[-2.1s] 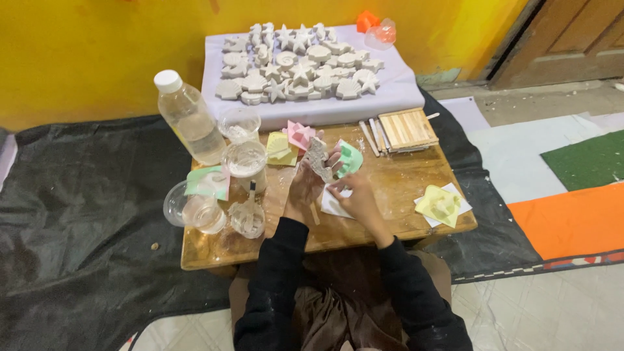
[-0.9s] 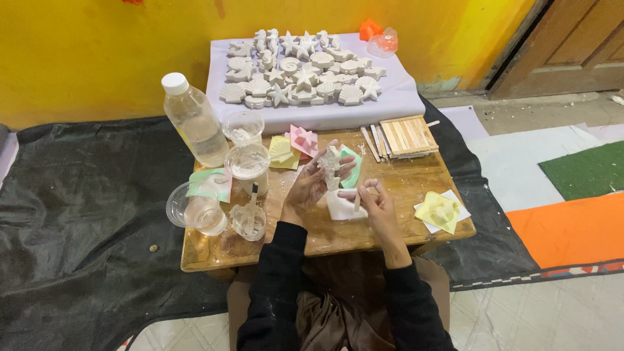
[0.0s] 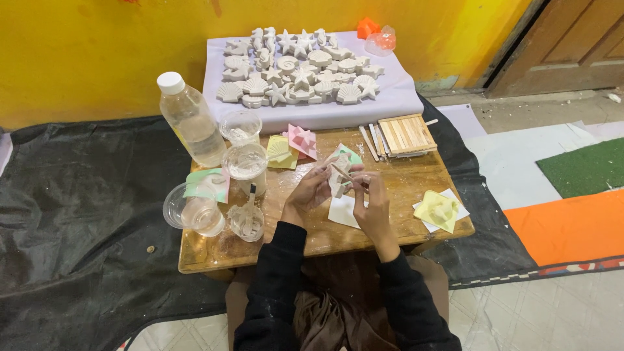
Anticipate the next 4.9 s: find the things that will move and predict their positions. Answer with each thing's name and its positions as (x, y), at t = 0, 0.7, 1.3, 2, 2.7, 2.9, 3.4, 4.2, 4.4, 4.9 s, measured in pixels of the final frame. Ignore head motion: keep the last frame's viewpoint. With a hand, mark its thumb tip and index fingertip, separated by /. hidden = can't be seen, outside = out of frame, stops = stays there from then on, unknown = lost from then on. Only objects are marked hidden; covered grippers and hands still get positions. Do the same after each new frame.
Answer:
white plaster shark figure: (338, 175) (340, 181) (343, 185) (345, 188) (345, 189) (344, 193) (349, 192) (348, 184) stops
wooden craft stick: (347, 175) (354, 174) (351, 181) (363, 176) (354, 181) (365, 178) (367, 177) (372, 171) (370, 170) (368, 182)
left hand: (331, 168)/(342, 154) (337, 171)/(349, 155) (338, 177)/(349, 164) (344, 179)/(357, 171) (344, 181)/(353, 174) (344, 183)/(353, 177) (350, 184)/(361, 179) (347, 179)/(355, 171) (342, 181)/(349, 176) (346, 175)/(356, 170)
right hand: (353, 181)/(353, 182) (359, 179)/(363, 181) (353, 181)/(359, 181) (358, 176)/(365, 184) (357, 181)/(365, 186) (359, 177)/(368, 184) (363, 174)/(374, 185) (363, 169)/(374, 167) (360, 172)/(372, 167) (346, 185)/(365, 170)

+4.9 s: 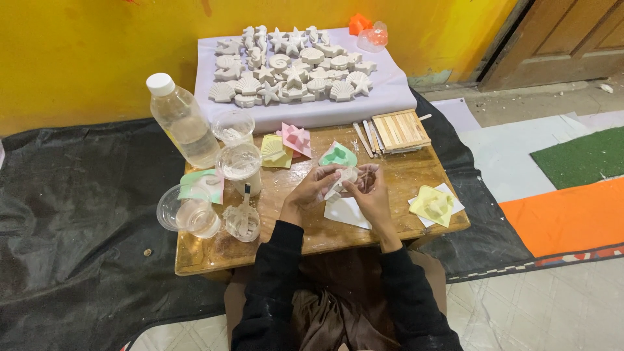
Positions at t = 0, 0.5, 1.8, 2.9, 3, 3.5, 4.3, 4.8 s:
wooden craft stick: (363, 178) (375, 181) (357, 170) (369, 168) (363, 171) (380, 181) stops
left hand: (341, 173)/(350, 167) (340, 172)/(347, 165) (351, 180)/(346, 164) (349, 182)/(349, 166) (350, 182)/(349, 167) (346, 180)/(349, 166) (351, 184)/(353, 165) (353, 182)/(354, 165)
right hand: (340, 182)/(359, 167) (351, 180)/(363, 167) (357, 172)/(362, 161) (369, 168)/(374, 163) (363, 169)/(368, 164) (354, 168)/(367, 159) (362, 171)/(364, 165) (361, 169)/(363, 165)

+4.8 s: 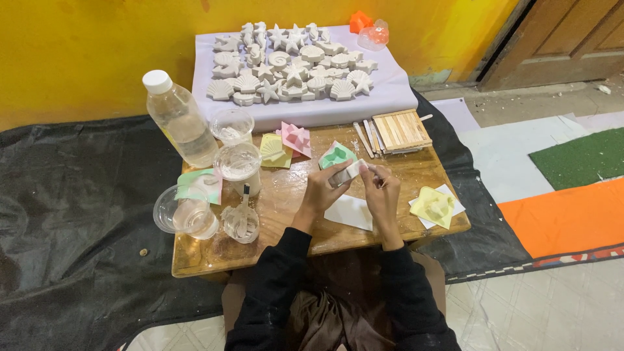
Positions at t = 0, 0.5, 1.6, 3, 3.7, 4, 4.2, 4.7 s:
wooden craft stick: (375, 177) (363, 184) (377, 180) (375, 181) (352, 172) (357, 172) (365, 171) (374, 172)
left hand: (351, 180)/(352, 162) (344, 171)/(342, 157) (347, 174)/(343, 159) (345, 173)/(337, 158) (348, 178)/(340, 168) (347, 177)/(340, 166) (345, 176)/(339, 165) (350, 178)/(344, 167)
right hand: (360, 167)/(362, 163) (367, 172)/(361, 177) (360, 174)/(363, 178) (371, 173)/(367, 172) (355, 173)/(360, 176) (359, 173)/(363, 178) (368, 173)/(371, 178) (359, 171)/(369, 176)

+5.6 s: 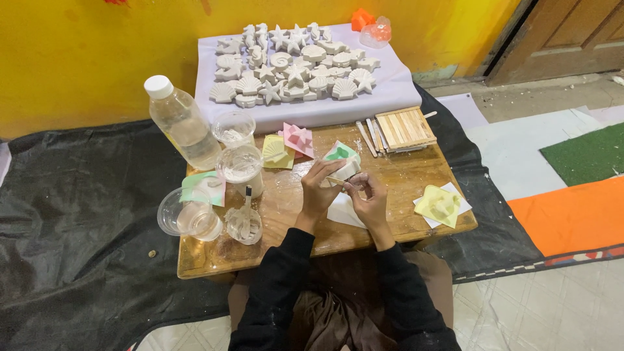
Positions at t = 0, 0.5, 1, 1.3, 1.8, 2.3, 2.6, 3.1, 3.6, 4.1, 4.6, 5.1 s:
wooden craft stick: (341, 182) (352, 181) (342, 178) (355, 175) (376, 177) (363, 171) (357, 180) (358, 181) (375, 157) (384, 161) (351, 172) (354, 174)
left hand: (351, 175)/(347, 164) (350, 174)/(343, 162) (351, 176)/(345, 165) (350, 174)/(343, 163) (346, 170)/(339, 160) (343, 169)/(337, 163) (339, 167)/(335, 163) (338, 166)/(335, 163) (345, 169)/(336, 156) (339, 167)/(342, 160) (342, 172)/(348, 172) (342, 175)/(348, 169)
right hand: (343, 183)/(350, 180) (354, 180)/(359, 183) (346, 178)/(353, 179) (358, 174)/(365, 176) (369, 171)/(369, 175) (348, 169)/(357, 160) (338, 185)/(354, 164) (338, 185)/(353, 164) (379, 161)/(364, 157) (376, 165)/(376, 167) (353, 171)/(360, 172) (355, 170)/(363, 173)

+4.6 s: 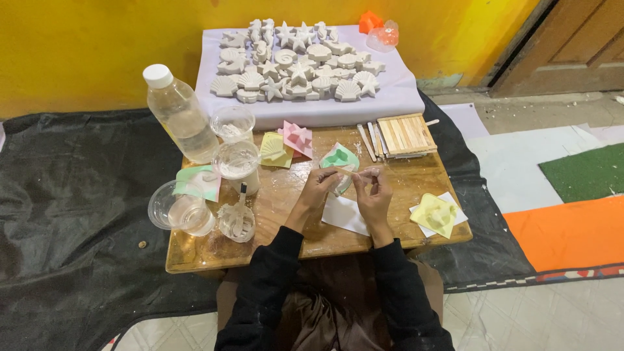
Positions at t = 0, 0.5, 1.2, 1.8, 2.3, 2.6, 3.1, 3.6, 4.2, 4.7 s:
white plaster shark figure: (341, 183) (342, 184) (343, 171) (343, 175) (336, 170) (338, 167) (342, 170) (346, 170) (335, 170) (345, 186)
wooden craft stick: (351, 173) (353, 175) (383, 170) (358, 173) (364, 169) (373, 168) (377, 169) (369, 172) stops
left hand: (341, 172)/(347, 172) (342, 175)/(348, 169) (353, 176)/(347, 164) (351, 177)/(348, 166) (344, 173)/(342, 160) (341, 170)/(338, 159) (344, 174)/(344, 164) (345, 172)/(346, 162) (337, 163)/(340, 166) (351, 181)/(354, 183)
right hand: (353, 171)/(360, 173) (355, 171)/(363, 174) (372, 168)/(372, 170) (363, 172)/(370, 175) (372, 169)/(378, 174) (376, 169)/(379, 173) (378, 168)/(368, 170) (354, 176)/(360, 176) (362, 172)/(370, 177) (358, 175)/(363, 173)

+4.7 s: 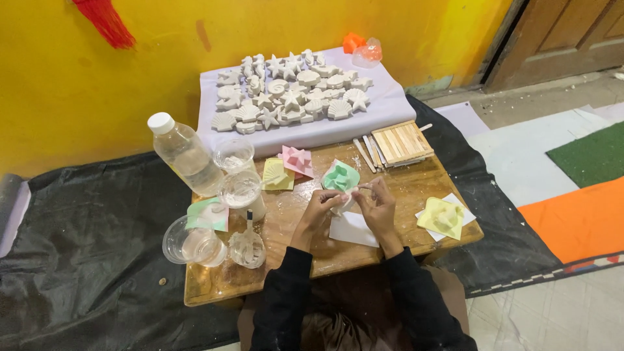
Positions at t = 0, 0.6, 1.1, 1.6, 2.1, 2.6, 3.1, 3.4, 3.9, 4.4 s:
white plaster shark figure: (342, 203) (346, 188) (345, 185) (338, 181) (324, 186) (337, 199) (347, 187) (345, 184) (336, 180) (333, 178)
wooden craft stick: (364, 187) (376, 198) (374, 205) (384, 196) (354, 205) stops
left hand: (347, 197)/(351, 199) (349, 191)/(346, 180) (356, 193)/(335, 169) (347, 191)/(328, 167) (312, 175)/(337, 181) (337, 185)/(340, 197) (346, 191)/(348, 175) (347, 191)/(344, 172) (339, 185)/(332, 170) (339, 185)/(330, 169)
right hand: (353, 190)/(357, 187) (362, 185)/(367, 189) (359, 188)/(362, 186) (374, 180)/(369, 186) (366, 204)/(360, 178) (346, 196)/(348, 179) (360, 183)/(360, 177) (354, 187)/(360, 171) (368, 179)/(368, 194) (362, 183)/(359, 194)

